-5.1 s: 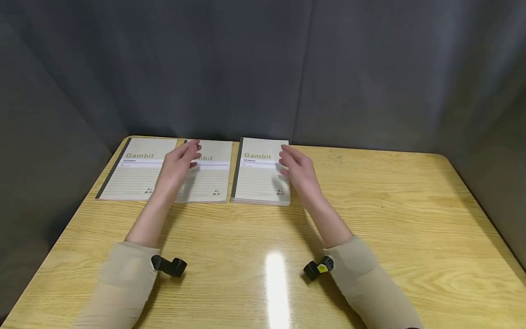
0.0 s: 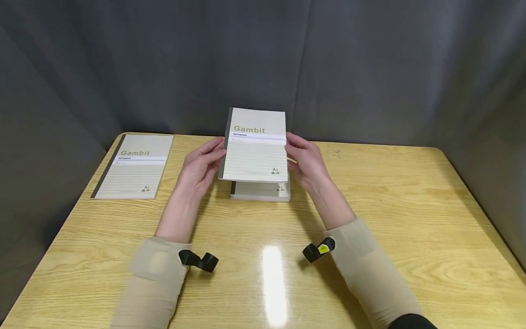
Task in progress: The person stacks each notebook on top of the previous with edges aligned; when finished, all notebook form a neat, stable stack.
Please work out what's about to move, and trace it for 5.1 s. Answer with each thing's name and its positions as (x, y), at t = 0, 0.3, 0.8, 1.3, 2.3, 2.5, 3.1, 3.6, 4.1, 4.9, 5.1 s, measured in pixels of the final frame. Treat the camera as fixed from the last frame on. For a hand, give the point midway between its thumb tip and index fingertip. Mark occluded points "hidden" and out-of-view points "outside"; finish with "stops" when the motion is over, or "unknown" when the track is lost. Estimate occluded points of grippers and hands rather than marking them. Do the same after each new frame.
white Gambit notebook: hidden (258, 152) (261, 158) (261, 158) (262, 159) stops

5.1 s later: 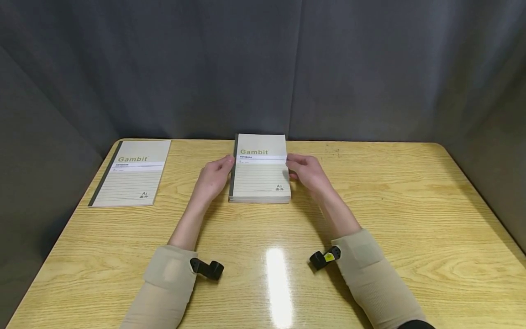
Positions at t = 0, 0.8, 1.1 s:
left hand: (235, 157) (232, 155) (222, 149)
right hand: (287, 159) (289, 157) (293, 146)

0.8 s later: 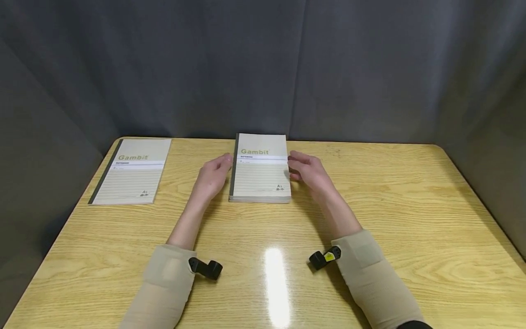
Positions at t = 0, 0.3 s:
left hand: (232, 155) (223, 148)
right hand: (289, 157) (293, 146)

